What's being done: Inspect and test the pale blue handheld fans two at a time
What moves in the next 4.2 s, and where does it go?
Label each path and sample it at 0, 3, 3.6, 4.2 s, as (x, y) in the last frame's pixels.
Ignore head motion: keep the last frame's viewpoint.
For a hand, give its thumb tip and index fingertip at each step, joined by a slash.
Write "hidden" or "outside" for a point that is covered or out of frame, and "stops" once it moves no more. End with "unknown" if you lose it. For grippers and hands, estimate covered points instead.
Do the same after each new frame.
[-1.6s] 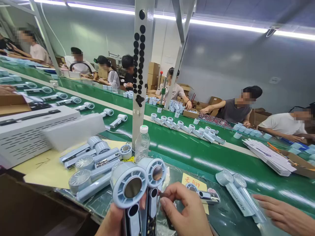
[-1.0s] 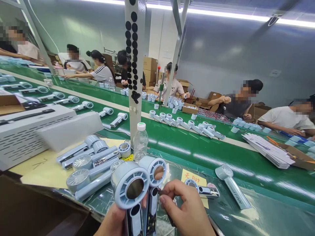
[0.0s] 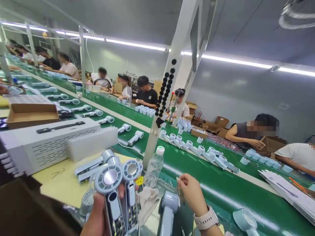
pale blue handheld fan: (112, 195) (147, 233) (165, 215) (169, 218)
pale blue handheld fan: (131, 186) (171, 233) (183, 208) (186, 210)
left hand: (101, 190)/(121, 197) (143, 216)/(153, 230) (157, 209)/(171, 217) (161, 215)/(175, 221)
right hand: (177, 178)/(177, 184) (183, 226)/(178, 224) outside outside

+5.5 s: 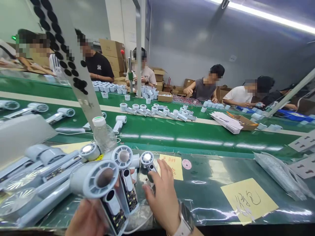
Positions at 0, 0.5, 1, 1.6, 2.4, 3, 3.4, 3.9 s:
pale blue handheld fan: (108, 195) (131, 182) (141, 193) (134, 194) (133, 191) (134, 189) (137, 197) (133, 204)
pale blue handheld fan: (126, 174) (169, 181) (168, 191) (165, 191) (167, 190) (169, 188) (163, 197) (161, 201)
left hand: (88, 198)/(113, 183) (134, 187)/(140, 171) (144, 213)/(149, 188) (140, 206)/(145, 189) (138, 198)/(142, 192) (140, 197)/(141, 187) (134, 193)/(140, 181) (138, 216)/(148, 198)
right hand: (146, 184)/(144, 175) (165, 203)/(161, 187) (168, 206)/(160, 199) (164, 206)/(156, 197) (167, 194)/(158, 192) (170, 190)/(162, 191) (171, 182)/(152, 193) (168, 186)/(154, 204)

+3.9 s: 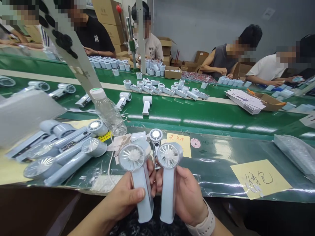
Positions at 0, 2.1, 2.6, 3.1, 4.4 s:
pale blue handheld fan: (139, 178) hidden hidden hidden (176, 153)
pale blue handheld fan: (168, 177) hidden hidden hidden (179, 186)

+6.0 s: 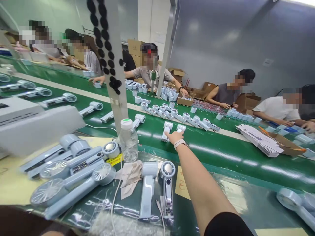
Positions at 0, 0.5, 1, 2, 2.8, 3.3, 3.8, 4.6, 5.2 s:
pale blue handheld fan: (180, 131) (164, 161) (150, 216) outside (141, 213) (149, 217) outside outside outside
pale blue handheld fan: (167, 130) (157, 160) (128, 224) outside (115, 216) (119, 227) (141, 225) (172, 223) (169, 225)
white charging cable: (113, 210) (113, 210) (113, 210) outside outside outside outside hidden hidden
right hand: (169, 136)/(172, 133) (168, 173)/(167, 165) (161, 202)/(159, 191) outside outside outside outside/(190, 216) outside/(184, 224) outside/(182, 226)

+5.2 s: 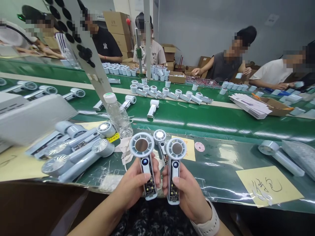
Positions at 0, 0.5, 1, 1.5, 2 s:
pale blue handheld fan: (175, 166) (174, 166) (173, 168) (174, 175) (179, 177)
pale blue handheld fan: (146, 163) (143, 163) (144, 163) (153, 168) (153, 172)
left hand: (152, 171)/(155, 161) (151, 167)/(153, 162) (152, 167)/(154, 162) (148, 166)/(152, 156) (160, 182)/(161, 161)
right hand: (172, 175)/(166, 171) (174, 168)/(166, 169) (172, 169)/(165, 174) (182, 166)/(169, 164) (184, 164)/(174, 176)

